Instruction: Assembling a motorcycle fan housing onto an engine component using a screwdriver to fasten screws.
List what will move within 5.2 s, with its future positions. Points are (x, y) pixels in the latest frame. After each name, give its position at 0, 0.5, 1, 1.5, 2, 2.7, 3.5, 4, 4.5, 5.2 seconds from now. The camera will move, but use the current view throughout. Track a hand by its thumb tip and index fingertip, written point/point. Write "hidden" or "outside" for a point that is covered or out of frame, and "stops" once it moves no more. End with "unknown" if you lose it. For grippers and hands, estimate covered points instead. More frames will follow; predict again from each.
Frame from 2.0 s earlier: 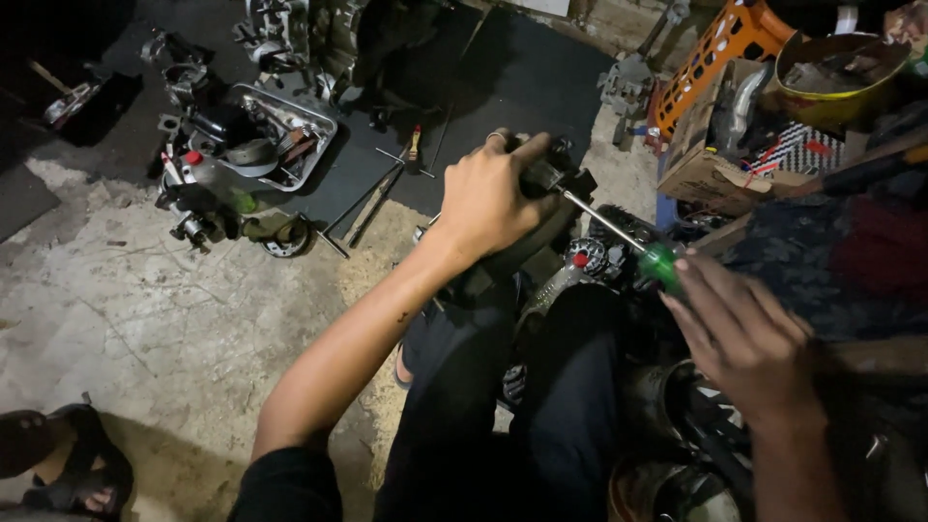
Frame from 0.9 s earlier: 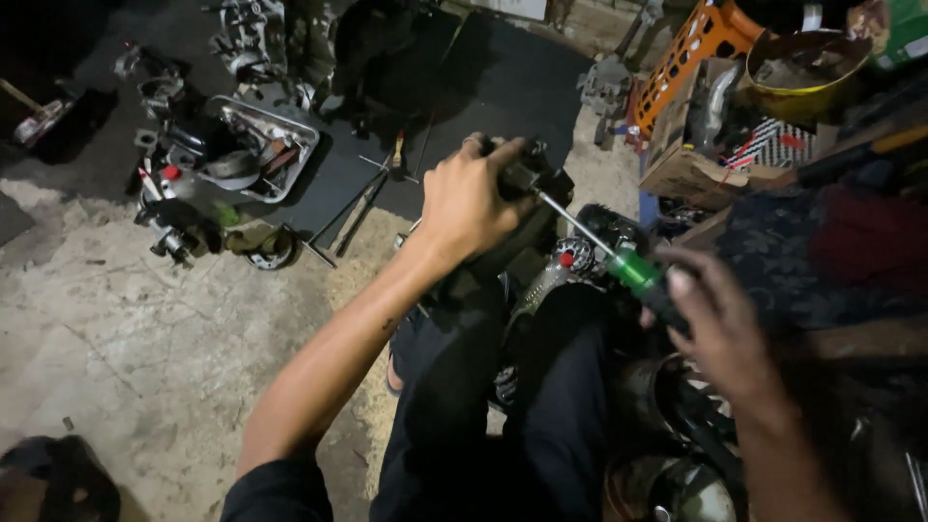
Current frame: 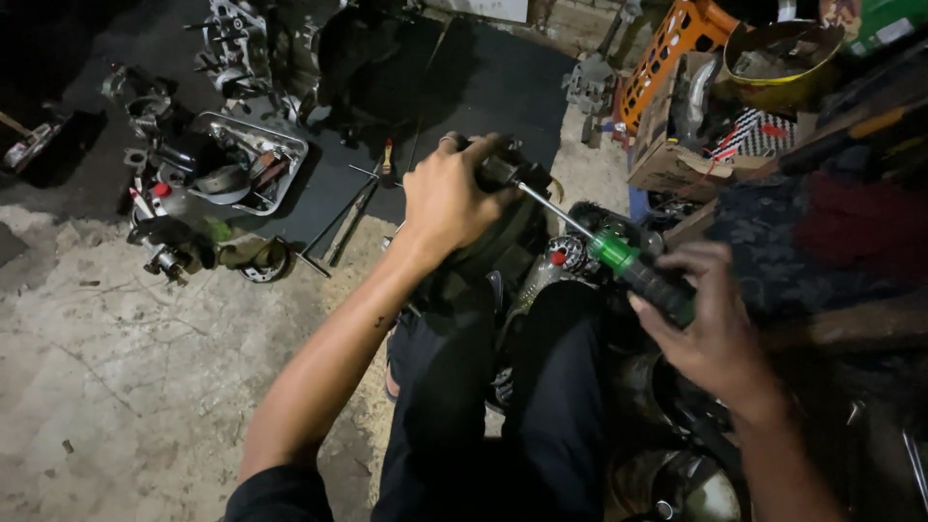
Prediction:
right hand: (634, 301)/(666, 254) (656, 279)/(665, 242) (659, 274)/(653, 246) (633, 296)/(651, 259) (634, 307)/(666, 261) (636, 302)/(667, 257) (637, 288)/(659, 245) (662, 259)/(638, 265) (633, 288)/(653, 245) (633, 297)/(656, 257)

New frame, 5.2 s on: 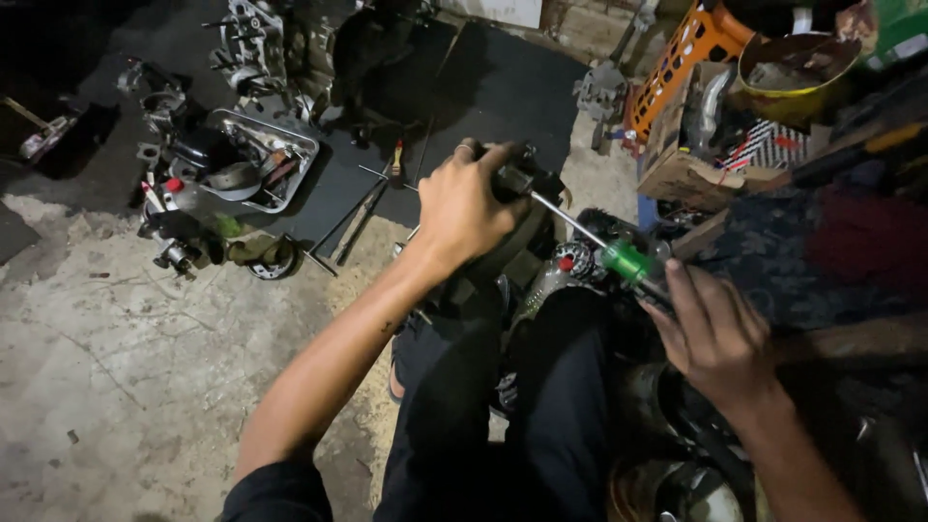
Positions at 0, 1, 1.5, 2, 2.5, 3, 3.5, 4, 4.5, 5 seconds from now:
right hand: (645, 303)/(671, 264) (669, 292)/(665, 273) (645, 299)/(668, 257) (648, 305)/(665, 257) (661, 283)/(654, 274) (644, 300)/(664, 255) (659, 266)/(649, 260) (644, 286)/(661, 248) (645, 307)/(675, 258) (670, 275)/(656, 287)

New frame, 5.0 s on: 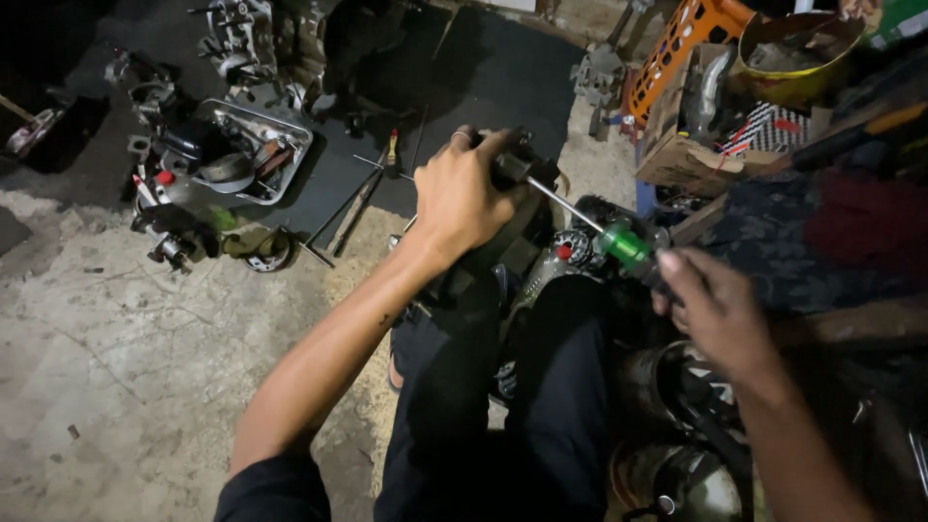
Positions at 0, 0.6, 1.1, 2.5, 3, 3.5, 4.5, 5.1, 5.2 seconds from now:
green-handled screwdriver: (610, 238) (611, 243) (605, 239) (597, 248) (598, 244) (600, 247) (660, 202) (598, 207) (609, 198)
radiator with black fan housing: (483, 222) (482, 226) (476, 221) (474, 230) (476, 227) (475, 229) (491, 221) (487, 188) (491, 173)
left hand: (520, 196)/(510, 135) (520, 194)/(511, 135) (517, 195)/(506, 133) (510, 196)/(507, 138) (513, 198)/(504, 137) (515, 198)/(510, 140) (528, 188)/(514, 132) (475, 137)/(431, 84) (465, 132)/(410, 80)
right hand: (666, 265)/(653, 278) (653, 285)/(659, 258) (637, 288)/(659, 243) (627, 307)/(639, 251) (617, 289)/(627, 252) (624, 301)/(630, 243) (665, 243)/(668, 227) (580, 228)/(576, 217) (586, 219)/(579, 211)

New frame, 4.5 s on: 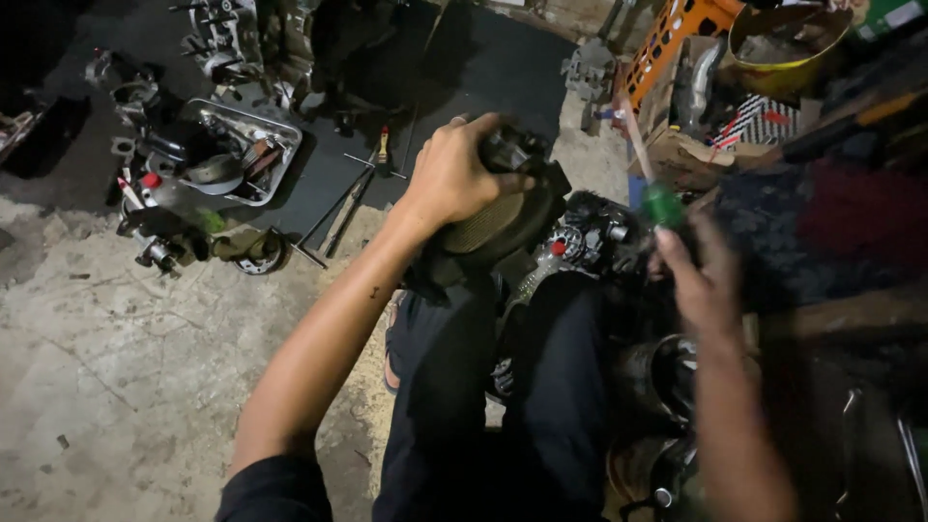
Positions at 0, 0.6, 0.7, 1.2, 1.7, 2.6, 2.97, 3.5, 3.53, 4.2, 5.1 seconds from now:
green-handled screwdriver: (655, 194) (593, 200) (604, 191) (619, 156) (591, 175) (577, 201) (569, 205) (566, 189) (564, 201) (555, 257) (568, 254)
radiator with black fan housing: (486, 215) (481, 181) (485, 166) (490, 175) (473, 212) (468, 226) (470, 227) (472, 218) stops
left hand: (523, 181)/(508, 124) (469, 129)/(423, 74) (459, 123)/(401, 70) (451, 204)/(383, 175) (433, 257)/(387, 212) (481, 245)/(443, 176) (491, 235)/(458, 175) (474, 223)/(431, 177) (474, 223)/(431, 177) (482, 218)/(436, 178) (486, 225)/(440, 189)
right hand: (660, 236)/(663, 219) (575, 221)/(570, 210) (581, 212)/(574, 204) (576, 189)/(606, 174) (545, 206)/(576, 187) (528, 246)/(567, 211) (525, 248)/(564, 213) (554, 238)/(574, 210) (551, 246)/(569, 216) (573, 285)/(570, 253) (588, 285)/(592, 249)

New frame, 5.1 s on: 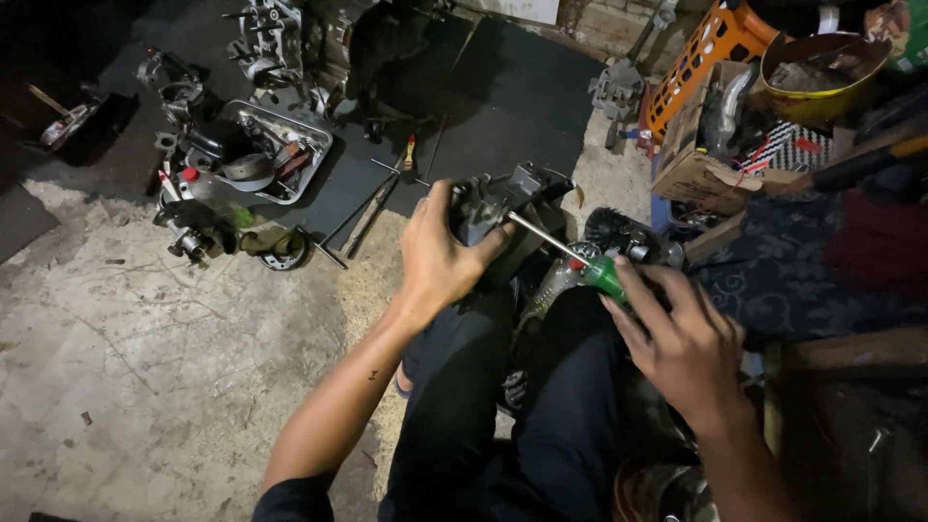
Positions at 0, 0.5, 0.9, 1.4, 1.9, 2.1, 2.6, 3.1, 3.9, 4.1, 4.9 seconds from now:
green-handled screwdriver: (592, 268) (596, 271) (608, 282) (654, 261) (616, 217) (630, 220) (636, 217) (634, 208) (582, 260) (583, 260) (591, 262)
radiator with black fan housing: (499, 229) (499, 227) (501, 232) (488, 219) (509, 195) (516, 199) (526, 218) (529, 218) (507, 192) stops
left hand: (512, 235)/(468, 198) (512, 239)/(470, 198) (515, 237)/(476, 188) (480, 213)/(429, 176) (449, 231)/(400, 221) (471, 255)/(409, 223) (484, 234)/(462, 172) (526, 234)/(468, 160) (509, 216)/(449, 146) (509, 214)/(449, 144) (514, 219)/(454, 151)
right hand: (610, 300)/(616, 264) (611, 304)/(614, 266) (620, 320)/(625, 271) (625, 289)/(644, 271) (569, 233)/(591, 223) (562, 230)/(597, 220) (582, 236)/(613, 224) (579, 226)/(610, 217) (588, 294)/(593, 256) (588, 291)/(595, 254) (602, 284)/(609, 250)

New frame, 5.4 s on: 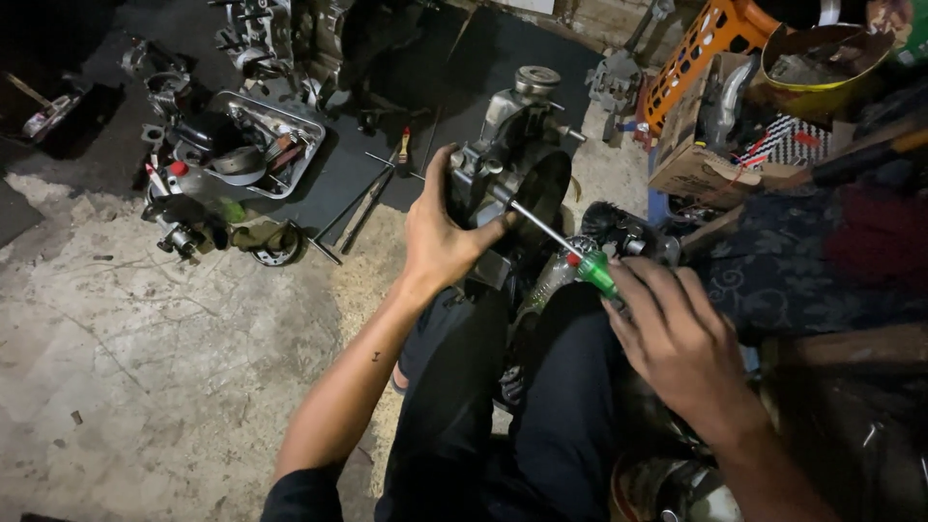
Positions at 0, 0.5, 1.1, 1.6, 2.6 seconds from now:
green-handled screwdriver: (586, 262) (590, 265) (596, 260) (588, 204) (647, 216)
radiator with black fan housing: (510, 188) (515, 187) (509, 189) (511, 186) (466, 137)
left hand: (515, 218)/(453, 145) (517, 219)/(460, 147) (507, 216)/(446, 141) (506, 216)/(431, 139) (419, 137)/(371, 131)
right hand: (606, 292)/(609, 260) (604, 299)/(601, 268) (606, 293)/(618, 250) (578, 217)/(582, 214) (627, 229)/(616, 230)

